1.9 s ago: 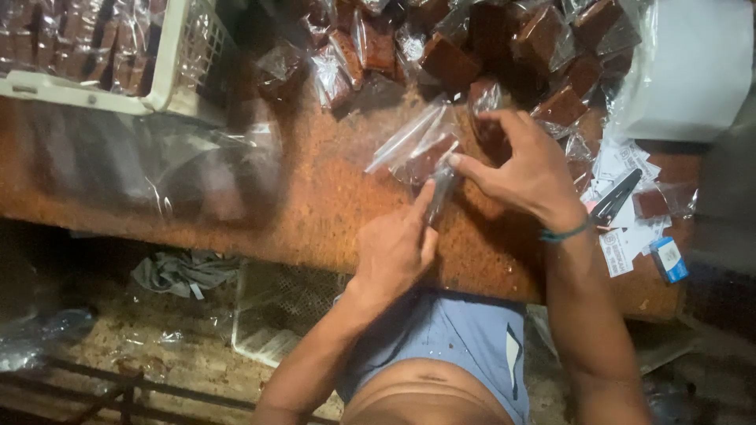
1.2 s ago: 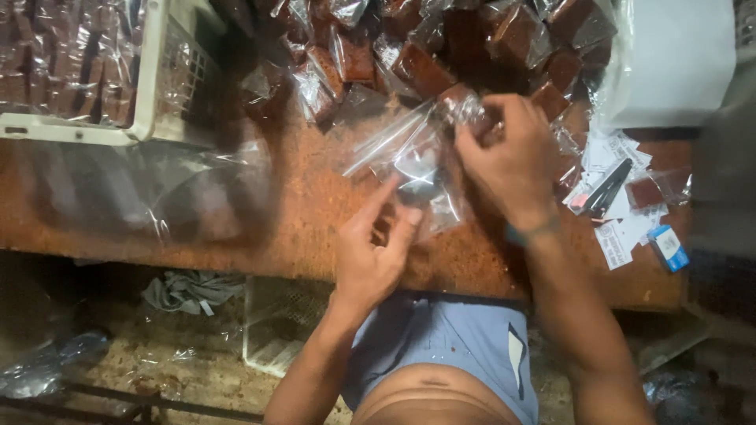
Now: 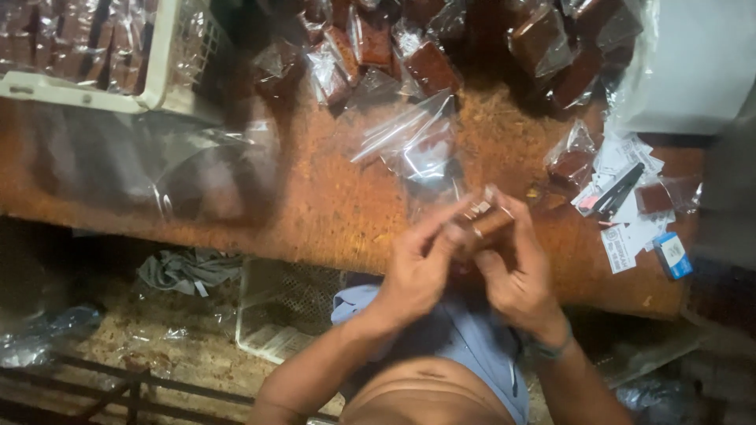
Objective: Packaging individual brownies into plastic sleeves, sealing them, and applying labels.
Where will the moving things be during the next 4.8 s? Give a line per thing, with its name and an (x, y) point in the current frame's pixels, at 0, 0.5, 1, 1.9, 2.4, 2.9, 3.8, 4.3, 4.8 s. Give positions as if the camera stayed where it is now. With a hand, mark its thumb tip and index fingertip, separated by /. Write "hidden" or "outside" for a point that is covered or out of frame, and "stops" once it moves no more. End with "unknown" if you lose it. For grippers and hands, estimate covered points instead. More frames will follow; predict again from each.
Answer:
wrapped brownie: (428, 151) (428, 151) (433, 153) (435, 147) (435, 132) (433, 140) (411, 127) (414, 118) (414, 118)
wrapped brownie: (475, 215) (522, 202) (457, 222) (447, 192) (451, 174) (442, 171) (426, 166) (421, 155) (421, 155)
wrapped brownie: (572, 159) (572, 159) (572, 159) (572, 159) (572, 159) (572, 159) (572, 159) (574, 160) (438, 203)
wrapped brownie: hidden hidden hidden hidden hidden (548, 35) (548, 35) (548, 35) (589, 29)
left hand: (457, 232)/(473, 195) (446, 206)/(436, 188) (423, 223)/(410, 182) (422, 222)/(410, 181) (431, 158)/(419, 119) (481, 240)/(461, 167) (442, 215)/(444, 206) (485, 250)/(477, 198) (406, 193)/(440, 163)
right hand: (482, 245)/(490, 197) (520, 212)/(540, 169) (481, 215)/(470, 189) (465, 241)/(468, 217) (443, 208)/(470, 131) (446, 205)/(457, 152) (446, 189)/(463, 190) (544, 190)/(585, 120) (572, 59)/(582, 51)

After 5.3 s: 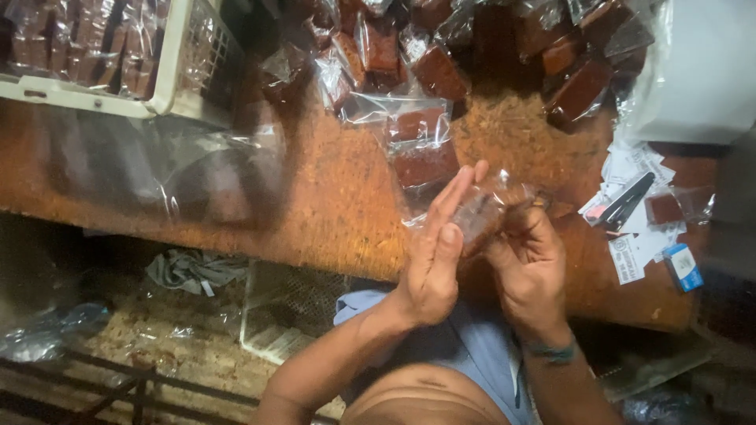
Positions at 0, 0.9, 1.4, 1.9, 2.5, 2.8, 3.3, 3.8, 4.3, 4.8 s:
wrapped brownie: (417, 125) (417, 125) (417, 125) (417, 125) (416, 123) (414, 129) (415, 127) (410, 117) (389, 109) (389, 109)
wrapped brownie: (425, 164) (425, 164) (425, 164) (425, 164) (430, 159) (426, 162) (428, 163) (420, 149) (407, 141) (407, 141)
wrapped brownie: (477, 217) (537, 265) (459, 274) (463, 252) (461, 213) (451, 211) (442, 206) (435, 185) (420, 180) (428, 175)
wrapped brownie: (579, 91) (579, 91) (579, 91) (579, 91) (579, 91) (579, 91) (579, 91) (579, 91) (579, 91) (576, 113)
left hand: (444, 227)/(462, 165) (432, 236)/(429, 220) (435, 263)/(464, 243) (433, 248)/(447, 233) (447, 254)/(436, 255) (450, 259)/(438, 264) (445, 274)/(433, 281) (459, 242)/(447, 248) (444, 221)/(435, 231) (452, 231)/(446, 218)
right hand: (479, 237)/(491, 227) (540, 267)/(530, 210) (464, 256)/(450, 246) (467, 254)/(475, 225) (465, 238)/(490, 203) (458, 233)/(467, 237) (457, 223)/(472, 211) (459, 199)/(467, 175) (540, 145)/(540, 117) (564, 113)/(573, 99)

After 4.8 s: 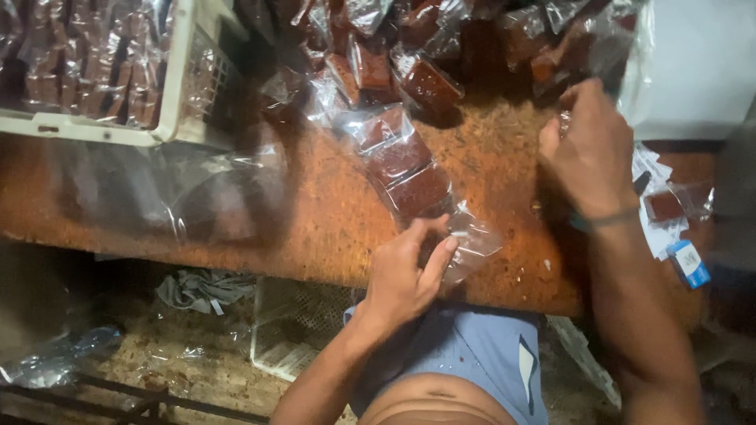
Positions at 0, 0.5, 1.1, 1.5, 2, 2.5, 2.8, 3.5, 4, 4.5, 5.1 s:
clear plastic sleeve: (419, 189) (418, 188) (418, 188) (420, 174) (419, 183) (419, 179) (414, 184) (416, 194) (415, 197) (415, 182) (409, 201)
wrapped brownie: (421, 191) (421, 191) (421, 191) (421, 191) (421, 191) (421, 181) (413, 188) (415, 195) (414, 193) (416, 196) (402, 203)
wrapped brownie: (567, 118) (424, 215) (478, 193) (510, 180) (506, 272) (470, 233) (446, 226) (449, 218) (428, 226) (437, 230) (424, 230)
wrapped brownie: (573, 57) (567, 111) (520, 189) hidden hidden hidden hidden hidden hidden hidden hidden
left hand: (450, 241)/(445, 228) (440, 221)/(447, 225) (494, 253)/(496, 185) (437, 244)/(454, 203) (444, 268)/(460, 237) (440, 265)/(435, 244) (453, 288)/(460, 250) (456, 318)/(477, 287) (396, 174)/(366, 141) (483, 279)/(403, 203) (454, 289)/(465, 263)
right hand: (554, 119)/(562, 106) (552, 121)/(580, 83) (512, 199)/(534, 153) (495, 191)/(517, 151) (514, 263)/(482, 241) (478, 259)/(477, 220) (470, 259)/(462, 244) (448, 231)/(472, 176) (450, 240)/(449, 215) (453, 246)/(461, 227) (441, 238)/(460, 199)

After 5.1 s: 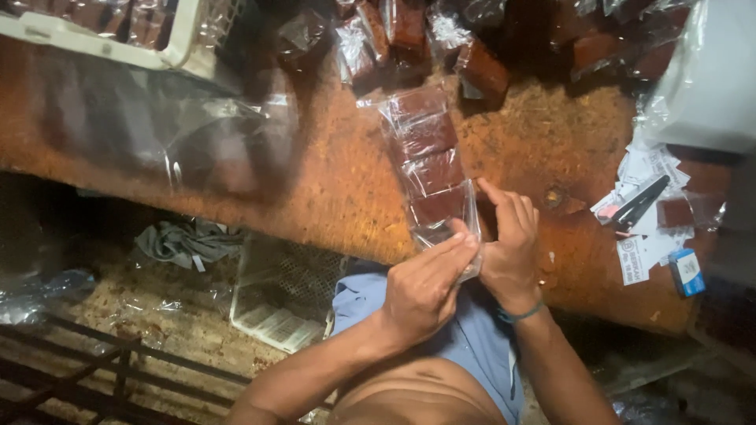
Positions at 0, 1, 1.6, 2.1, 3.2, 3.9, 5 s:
clear plastic sleeve: (432, 175) (461, 172) (471, 163) (476, 168) (470, 173) (485, 192) (479, 188)
wrapped brownie: (416, 106) (456, 99) (471, 87) (467, 87) (461, 86) (465, 124) (463, 120)
wrapped brownie: (425, 137) (460, 133) (471, 121) (472, 118) (467, 119) (474, 155) hidden
wrapped brownie: (433, 172) (464, 169) (475, 154) (479, 154) (474, 154) (489, 186) hidden
wrapped brownie: (439, 208) (465, 207) (471, 190) (479, 190) (476, 190) hidden hidden
white printed paper label: hidden hidden hidden (685, 245) (509, 293) hidden (477, 177)
left hand: (466, 270)/(480, 246) (479, 277)/(415, 184) (478, 241)/(489, 219) (481, 243)/(513, 227) (512, 275)/(524, 253) (494, 217)/(487, 206) (480, 164)/(474, 114)
right hand: (454, 219)/(480, 180) (469, 232)/(497, 183) (513, 265)/(524, 221) (680, 233)/(683, 215) (513, 292)/(513, 293) (489, 223)/(518, 192) (479, 193)/(512, 187)

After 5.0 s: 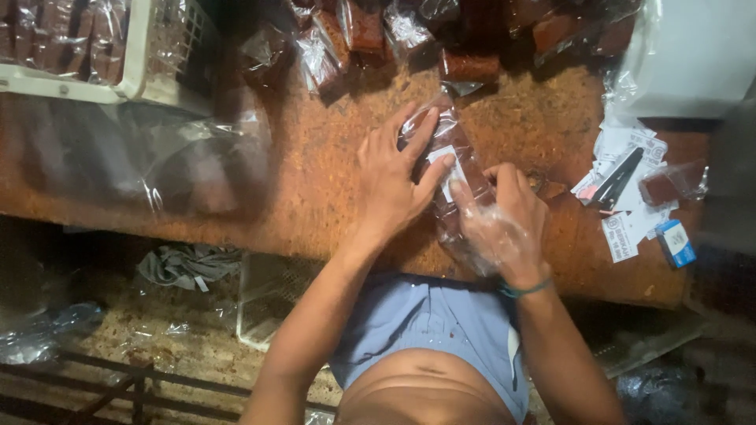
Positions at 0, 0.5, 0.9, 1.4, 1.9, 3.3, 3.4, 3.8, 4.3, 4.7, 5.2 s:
clear plastic sleeve: (455, 183) (449, 183) (439, 158) (429, 145) (435, 153) (435, 141) (433, 138) (437, 144) (438, 148) (439, 156) (436, 150)
wrapped brownie: (428, 118) (425, 116) (417, 93) (408, 70) (408, 70) (408, 70) (408, 70) (411, 67) (409, 68) stops
wrapped brownie: hidden (458, 214) (446, 192) (435, 170) (442, 168) stops
white printed paper label: (449, 172) (444, 170) (435, 146) (425, 120) stops
wrapped brownie: hidden (553, 32) (553, 32) (535, 3) (390, 186) (525, 183) (539, 198) (493, 279) (492, 294) (475, 263) (478, 232)
wrapped brownie: hidden hidden outside (524, 31) (527, 64) hidden hidden hidden hidden hidden hidden
left hand: (451, 159)/(438, 111) (481, 263)/(485, 250) (483, 259)/(469, 217) (444, 224)/(452, 198) (386, 182)/(388, 151) (450, 234)/(468, 190) (448, 235)/(455, 196) (448, 241)/(447, 243) (452, 238)/(444, 233) (463, 271)/(472, 260) (453, 266)/(437, 282)
right hand: (454, 188)/(487, 178) (475, 223)/(484, 199) (478, 222)/(482, 216) (527, 14)/outside (483, 103)/(477, 72) (512, 193)/(549, 145) (542, 197)/(552, 163) (496, 281)/(467, 250) (478, 306)/(470, 265) (486, 255)/(474, 229) (481, 257)/(494, 226)

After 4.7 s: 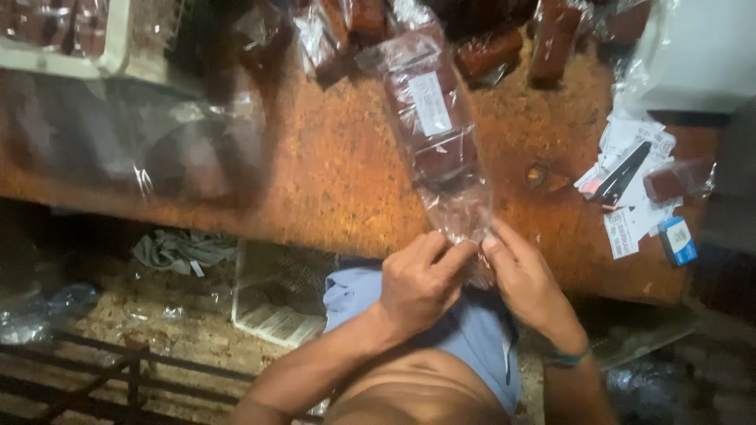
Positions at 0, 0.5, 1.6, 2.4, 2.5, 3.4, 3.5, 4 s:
clear plastic sleeve: (442, 142) (439, 135) (433, 137) (586, 229) (590, 223) (612, 201) (630, 202) (606, 184)
wrapped brownie: (412, 51) (413, 53) (397, 67) hidden hidden hidden hidden hidden
wrapped brownie: (475, 254) (478, 222) (459, 189) (549, 236) (549, 231) (592, 217) (592, 216) (595, 211)
left hand: (463, 261)/(472, 250) (453, 256)/(436, 272) (490, 245)/(504, 225) (540, 250)/(552, 181) (550, 249)/(557, 184) (562, 237)/(605, 147) (596, 208)/(619, 180) (560, 243)/(583, 123)
right hand: (487, 245)/(475, 219) (481, 247)/(496, 217) (486, 205)/(492, 176) (595, 382)/(582, 238) (582, 355)/(589, 212) (602, 246)/(624, 180) (610, 245)/(624, 181) (652, 206)/(644, 185)

